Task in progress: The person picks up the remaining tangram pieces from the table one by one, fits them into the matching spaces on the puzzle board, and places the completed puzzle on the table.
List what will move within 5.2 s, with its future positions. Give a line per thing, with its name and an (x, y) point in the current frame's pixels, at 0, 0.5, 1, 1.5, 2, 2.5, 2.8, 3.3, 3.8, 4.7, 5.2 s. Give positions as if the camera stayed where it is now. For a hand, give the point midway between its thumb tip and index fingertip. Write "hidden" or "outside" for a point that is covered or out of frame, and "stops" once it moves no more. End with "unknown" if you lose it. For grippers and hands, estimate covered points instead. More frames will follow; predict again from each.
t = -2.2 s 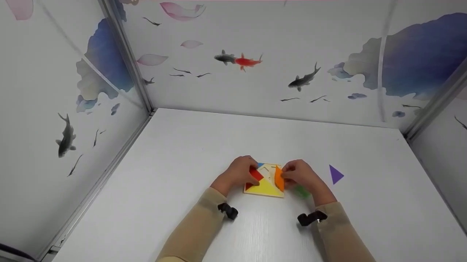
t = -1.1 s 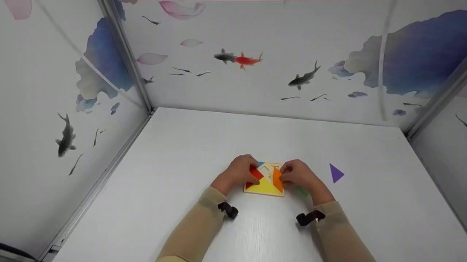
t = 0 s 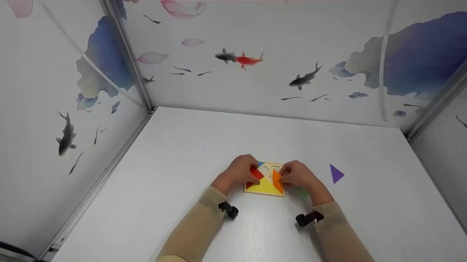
right hand: (282, 179) (281, 179) (282, 180) (282, 180) (283, 179) (283, 179) (283, 179) (288, 176) (295, 179) (303, 185) (306, 184)

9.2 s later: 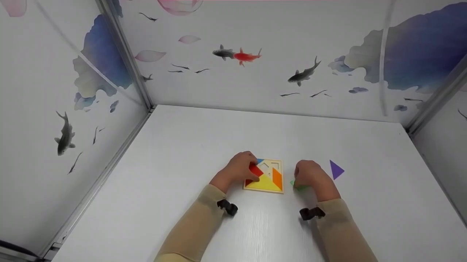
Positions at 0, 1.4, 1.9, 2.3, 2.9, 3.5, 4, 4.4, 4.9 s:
green square tangram piece: (298, 183) (297, 171) (293, 167) (288, 163) (285, 161) (284, 160) (283, 160) (281, 161) (277, 160)
right hand: (298, 182) (303, 165) (299, 162) (296, 160) (294, 159) (292, 159) (291, 159) (290, 159) (287, 159)

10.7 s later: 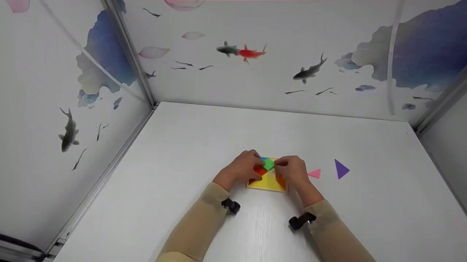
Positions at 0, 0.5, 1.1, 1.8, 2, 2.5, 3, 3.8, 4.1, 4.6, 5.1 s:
right hand: (278, 165) (280, 164) (287, 157) (308, 156) (310, 156) (313, 157) (315, 160) (312, 171) (314, 173) stops

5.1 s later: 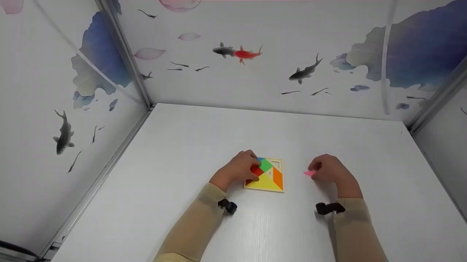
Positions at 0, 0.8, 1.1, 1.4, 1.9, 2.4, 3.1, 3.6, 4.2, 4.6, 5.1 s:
small pink triangle tangram piece: (311, 173) (310, 172) (310, 172) (310, 171) (311, 171) (314, 171) (315, 172) (314, 171) (310, 166) (307, 165) (304, 164)
right hand: (314, 174) (313, 174) (313, 174) (313, 174) (314, 174) (316, 173) (316, 170) (314, 168) (312, 162) (310, 161) (307, 159)

